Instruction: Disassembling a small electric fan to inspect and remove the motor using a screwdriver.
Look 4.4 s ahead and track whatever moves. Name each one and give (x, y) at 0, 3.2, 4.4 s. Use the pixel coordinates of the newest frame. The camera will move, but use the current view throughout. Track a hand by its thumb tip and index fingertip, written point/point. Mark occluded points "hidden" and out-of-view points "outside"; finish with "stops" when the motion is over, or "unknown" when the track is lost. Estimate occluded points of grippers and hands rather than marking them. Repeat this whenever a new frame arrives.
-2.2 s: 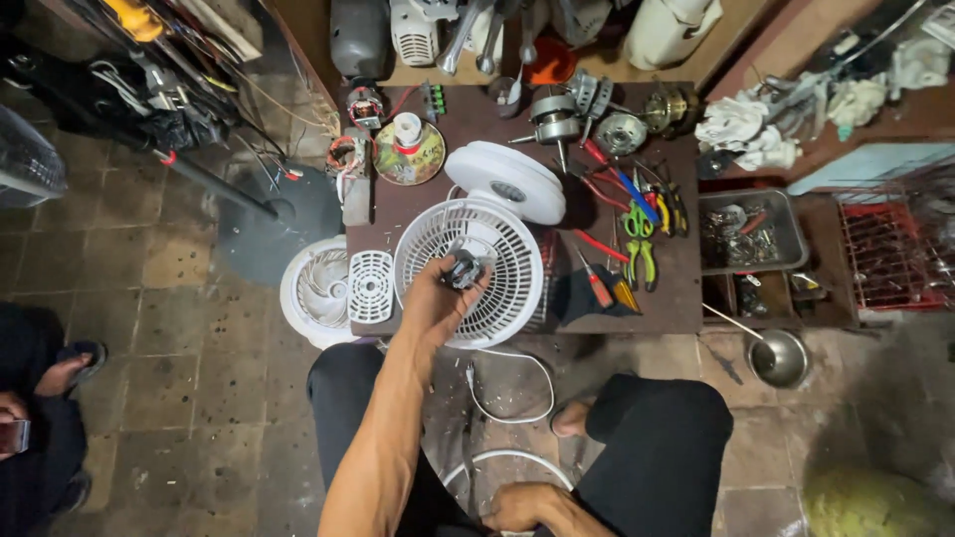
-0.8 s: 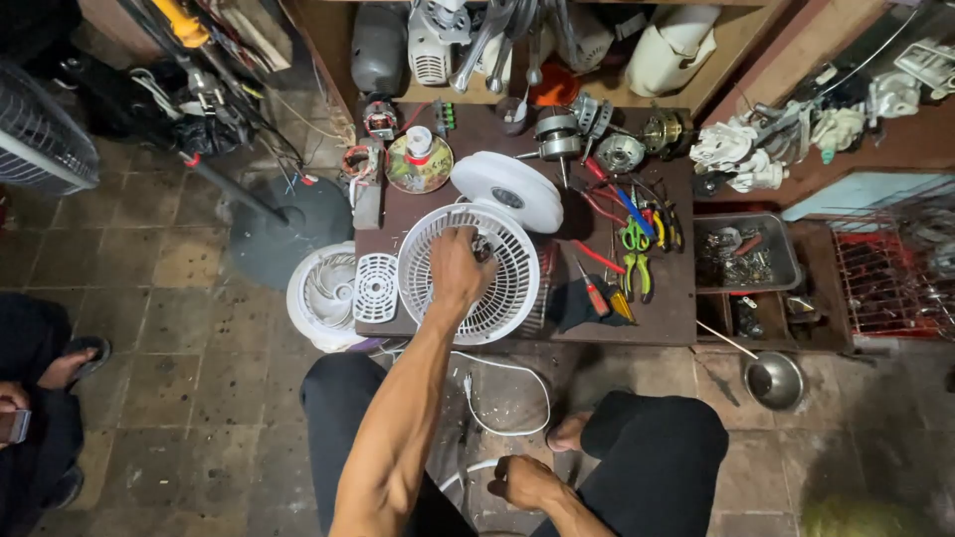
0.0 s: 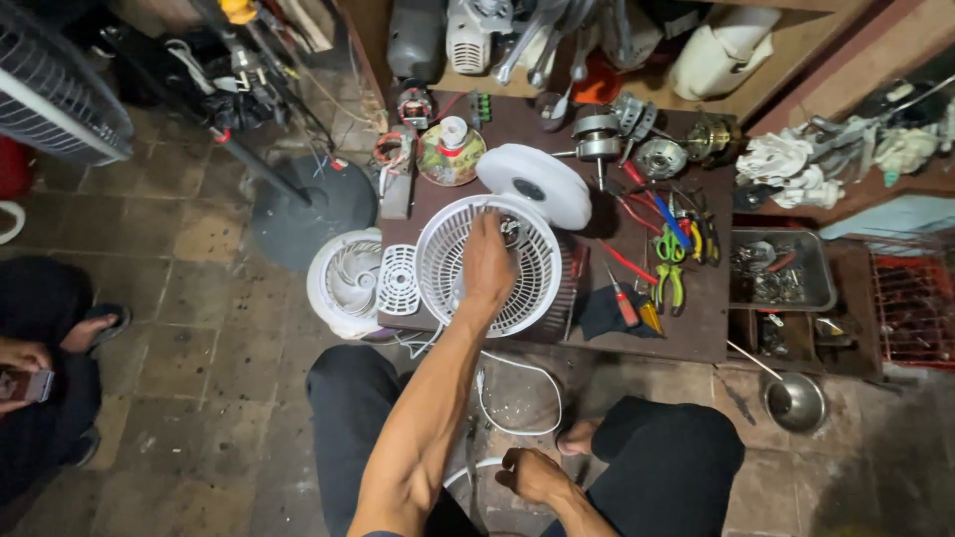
small black fan motor: (509, 231) (515, 256) (515, 267)
left hand: (500, 253)/(500, 216) (470, 489)/(464, 493) (515, 253)/(498, 215)
right hand: (497, 475)/(505, 468) (482, 476)/(485, 485) (578, 277)/(587, 273)

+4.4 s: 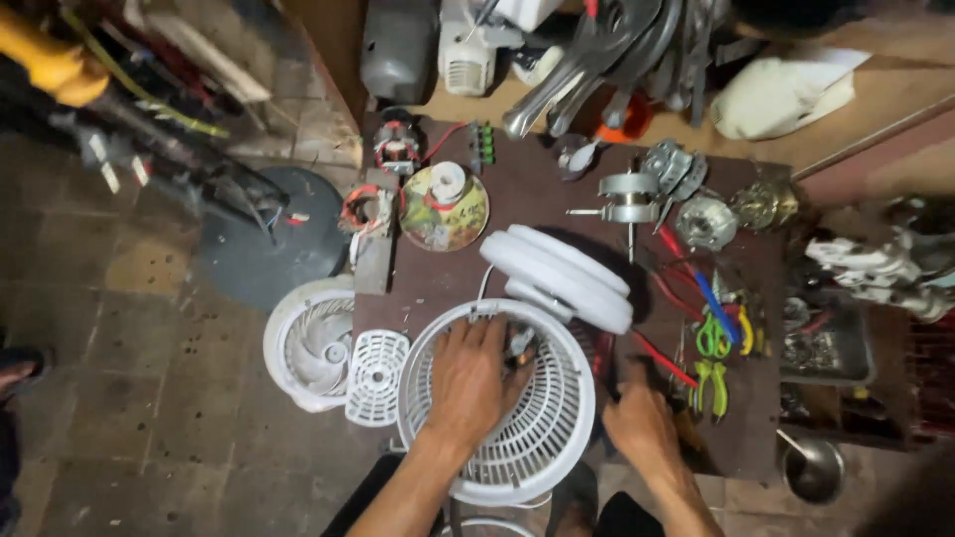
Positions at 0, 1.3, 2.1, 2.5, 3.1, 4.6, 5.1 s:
white desk fan body: (518, 355) (547, 326) stops
long red-handled screwdriver: (601, 358) hidden (671, 378) (717, 367) (588, 427) (580, 450) (567, 440)
left hand: (528, 376)/(504, 322) (553, 408)/(511, 348) (509, 337)/(526, 335) (502, 334)/(529, 324) (493, 323)/(515, 313) (498, 332)/(525, 321) (504, 342)/(532, 336)
right hand: (607, 393)/(615, 379) (620, 345)/(610, 354) (671, 381)/(694, 352) (732, 381)/(743, 368) (602, 444)/(615, 430) (591, 446)/(550, 432) (579, 473)/(561, 441)

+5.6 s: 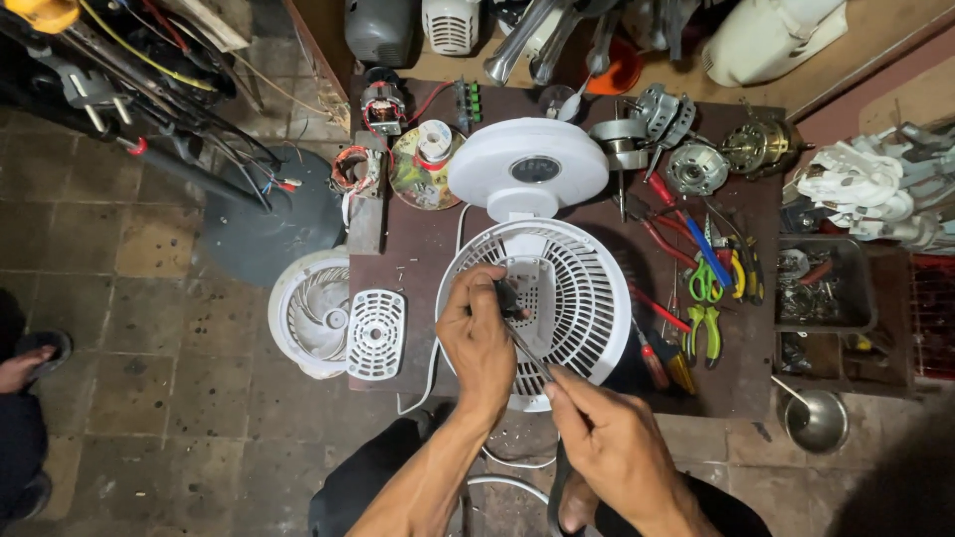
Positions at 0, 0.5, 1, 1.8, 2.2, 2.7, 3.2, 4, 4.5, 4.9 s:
small black fan motor: (507, 297) (513, 297) (519, 300) (525, 312) (523, 308) (530, 310) stops
long red-handled screwdriver: (543, 371) (577, 343) (577, 340) (604, 356) (602, 354) (608, 359) stops
left hand: (480, 282)/(506, 277) (482, 286)/(514, 260) (497, 304)/(514, 268) (500, 317)/(522, 282) (502, 315)/(517, 282) (511, 314)/(524, 282) stops
right hand: (549, 398)/(549, 368) (577, 352)/(586, 338) (573, 351)/(576, 324) (570, 354)/(594, 343) (570, 345)/(585, 341) (573, 348)/(593, 346) (570, 351)/(595, 346) (583, 350)/(579, 341) (579, 351)/(581, 340) (582, 354)/(572, 332)

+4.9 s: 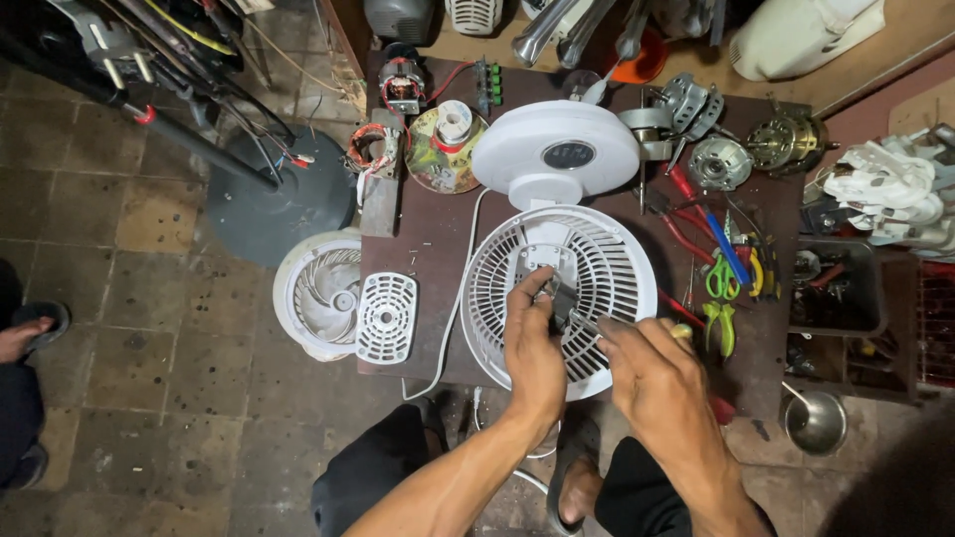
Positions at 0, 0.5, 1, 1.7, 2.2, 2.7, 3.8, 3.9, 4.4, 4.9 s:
small black fan motor: (558, 301) (572, 315) (529, 281) (574, 313) (585, 318) (585, 309) (583, 323) (577, 326) (545, 299) (518, 278)
long red-handled screwdriver: (636, 355) (633, 364) (663, 358) (430, 330) (513, 491) (490, 518) (641, 334) (631, 327) (640, 312) (615, 368)
left hand: (540, 305)/(554, 273) (554, 317)/(566, 283) (510, 263)/(535, 250) (554, 285)/(574, 271) (565, 301)/(579, 286) (565, 287)/(583, 280) (539, 274)/(597, 287) (534, 277)/(592, 288) (518, 269)/(555, 274) (485, 252)/(519, 249)
right hand: (608, 344)/(598, 321) (596, 340)/(601, 327) (626, 351)/(629, 359) (424, 339)/(433, 331) (474, 412)/(478, 400) (469, 513)/(464, 492) (572, 356)/(613, 289) (576, 353)/(617, 291) (627, 343)/(632, 291) (600, 382)/(596, 337)

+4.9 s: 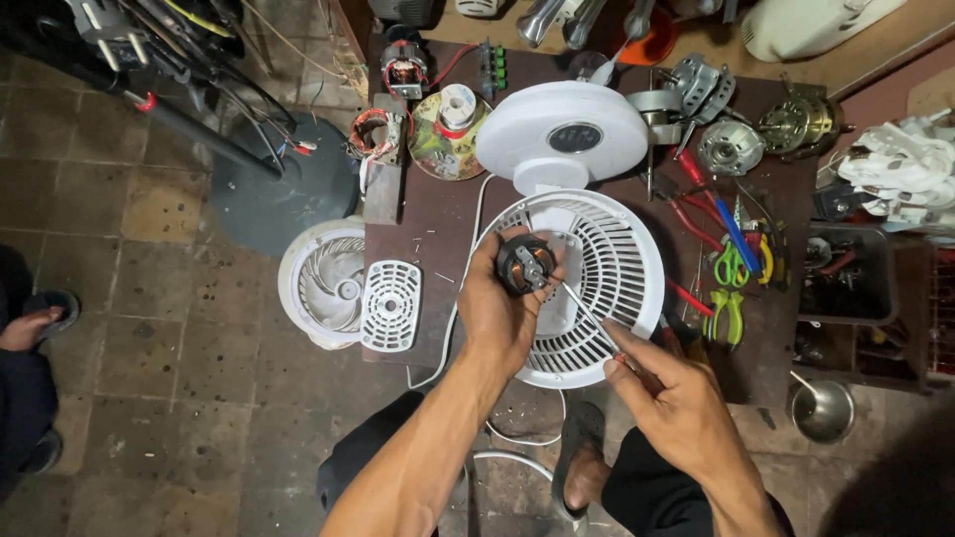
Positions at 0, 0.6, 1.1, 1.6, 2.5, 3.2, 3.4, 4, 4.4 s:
small black fan motor: (525, 264) (529, 269) (545, 277) (579, 308) (566, 285) (526, 267) (529, 266) (549, 280) (542, 280)
long red-handled screwdriver: (624, 355) (609, 368) (603, 371) (627, 368) (650, 350) (605, 362) (605, 362) (592, 374) (592, 373)
left hand: (492, 237)/(527, 235) (500, 245)/(531, 239) (552, 254)/(513, 213) (609, 319)/(541, 209) (603, 290)/(542, 202) (506, 225)/(523, 231) (508, 226)/(527, 232) (543, 256)/(555, 255) (533, 251)/(543, 250)
right hand: (608, 368)/(605, 324) (601, 381)/(593, 339) (604, 378)/(585, 347) (631, 384)/(610, 364) (655, 369)/(636, 331) (610, 381)/(594, 336) (609, 379)/(594, 336) (593, 375)/(577, 347) (584, 373)/(580, 348)

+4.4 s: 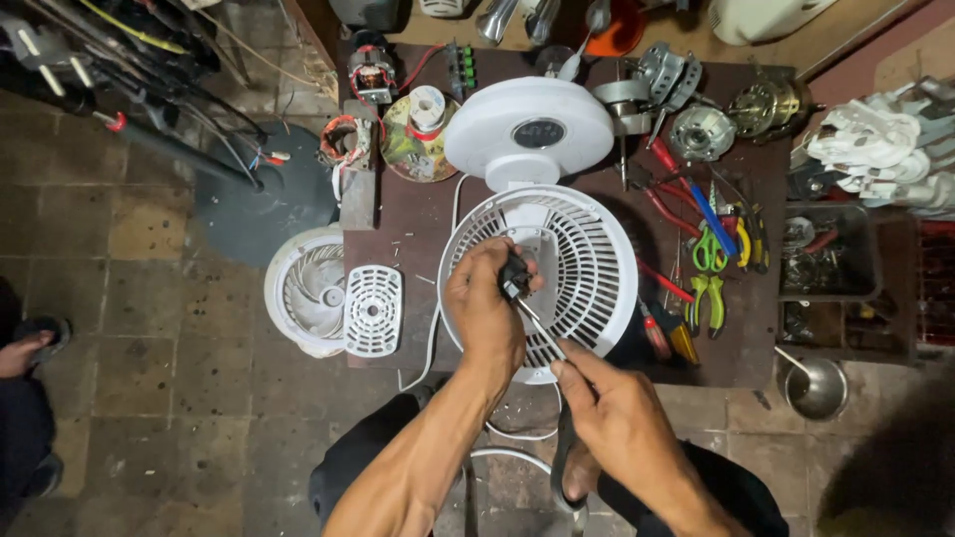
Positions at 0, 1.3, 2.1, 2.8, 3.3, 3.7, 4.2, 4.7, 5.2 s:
small black fan motor: (513, 276) (504, 256) (510, 246) (509, 275) (505, 277) (524, 275) (519, 274) (515, 272) (505, 269)
long red-handled screwdriver: (569, 365) (607, 355) (593, 357) (571, 373) (566, 378) (562, 385) (544, 375) (536, 376) (535, 372)
left hand: (502, 248)/(512, 246) (487, 230)/(525, 233) (475, 224)/(514, 211) (508, 222)/(519, 238) (491, 224)/(514, 244) (503, 227)/(532, 255) (497, 235)/(529, 248) (488, 241)/(523, 251) (480, 243)/(510, 246)
right hand: (559, 366)/(557, 341) (611, 361)/(590, 344) (607, 382)/(585, 346) (581, 394)/(558, 352) (570, 393)/(549, 352) (563, 404)/(559, 359) (551, 386)/(533, 349) (536, 386)/(529, 352) (532, 382)/(526, 350)

